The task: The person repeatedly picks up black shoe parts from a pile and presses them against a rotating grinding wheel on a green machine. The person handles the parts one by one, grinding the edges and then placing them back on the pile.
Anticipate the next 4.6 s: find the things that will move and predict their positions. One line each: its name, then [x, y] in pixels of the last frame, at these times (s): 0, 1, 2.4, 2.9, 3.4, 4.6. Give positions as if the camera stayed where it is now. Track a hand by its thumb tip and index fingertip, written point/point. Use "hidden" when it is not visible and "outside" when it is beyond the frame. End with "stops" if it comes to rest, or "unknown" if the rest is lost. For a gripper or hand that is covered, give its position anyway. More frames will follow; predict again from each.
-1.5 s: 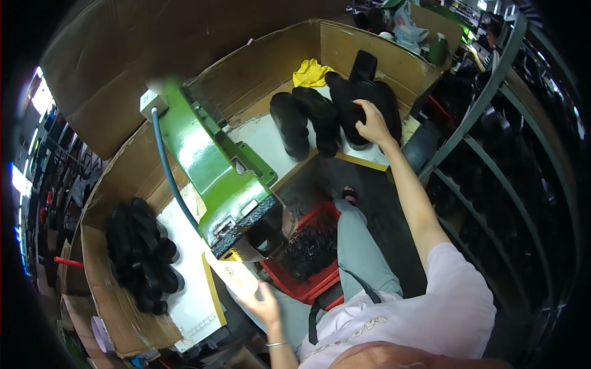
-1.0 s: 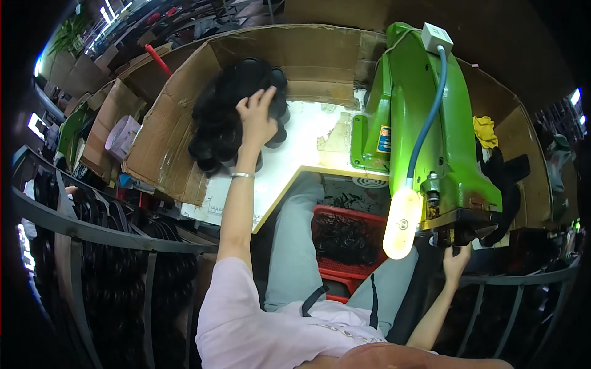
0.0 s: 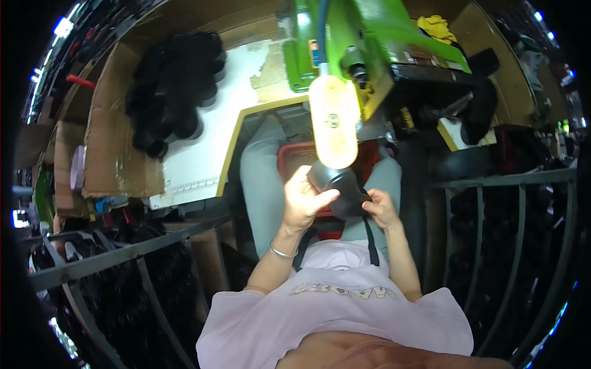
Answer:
black shoe sole: [342, 189] [389, 159] [355, 158] [329, 178] [337, 178] [388, 163]
left hand: [337, 191]/[324, 167] [358, 182]/[349, 157] [333, 174]/[312, 159] [323, 200]/[315, 183] [346, 168]/[338, 167] [346, 174]/[339, 159]
right hand: [361, 206]/[361, 199] [438, 141]/[439, 124] [388, 154]/[395, 147] [337, 169]/[348, 160] [358, 168]/[362, 156] [427, 160]/[431, 147]

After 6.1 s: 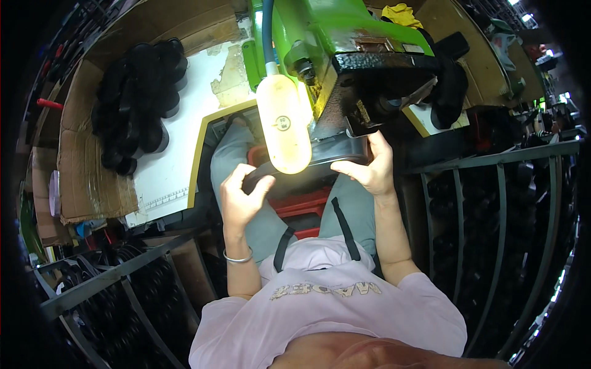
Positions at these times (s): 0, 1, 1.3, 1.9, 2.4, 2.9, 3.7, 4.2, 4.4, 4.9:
black shoe sole: [312, 157] [333, 151] [305, 159] [308, 158] [303, 172] [302, 167] [306, 184] [321, 182] [326, 166] [367, 165]
left hand: [276, 178]/[261, 175] [314, 163]/[294, 151] [277, 175]/[261, 171] [317, 166]/[297, 147] [300, 182]/[286, 174] [320, 166]/[304, 151] [269, 164]/[274, 165] [324, 190]/[318, 166] [321, 183]/[312, 171] [356, 181]/[365, 169]
right hand: [336, 164]/[350, 136] [354, 156]/[368, 128] [318, 174]/[332, 145] [328, 168]/[342, 141] [305, 178]/[331, 140] [333, 169]/[350, 142] [312, 204]/[335, 166] [334, 197]/[350, 162] [367, 183]/[385, 157] [383, 195]/[384, 168]

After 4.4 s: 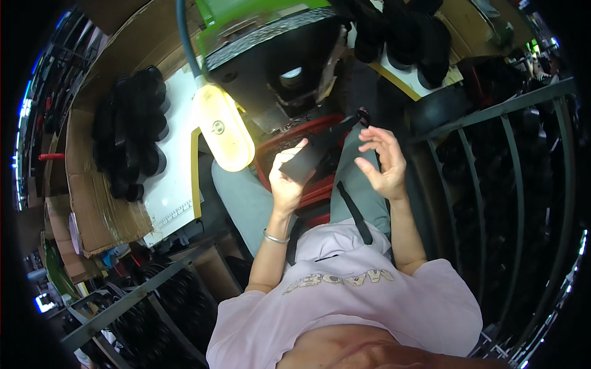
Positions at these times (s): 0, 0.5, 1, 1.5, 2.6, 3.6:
black shoe sole: [319, 150] [360, 141] [433, 49] [431, 40] [431, 40] hidden
black shoe sole: hidden [377, 20] [377, 20] [373, 8] [294, 44] [217, 105]
left hand: [314, 168]/[301, 159] [349, 160]/[353, 146] [305, 155]/[307, 152] [263, 172]/[266, 169] [291, 182]/[293, 179] [157, 107]/[155, 100]
right hand: [358, 160]/[371, 130] [380, 169]/[377, 141] [447, 60]/[444, 49] [390, 22]/[387, 17] [311, 60]/[311, 44] [243, 122]/[239, 102]

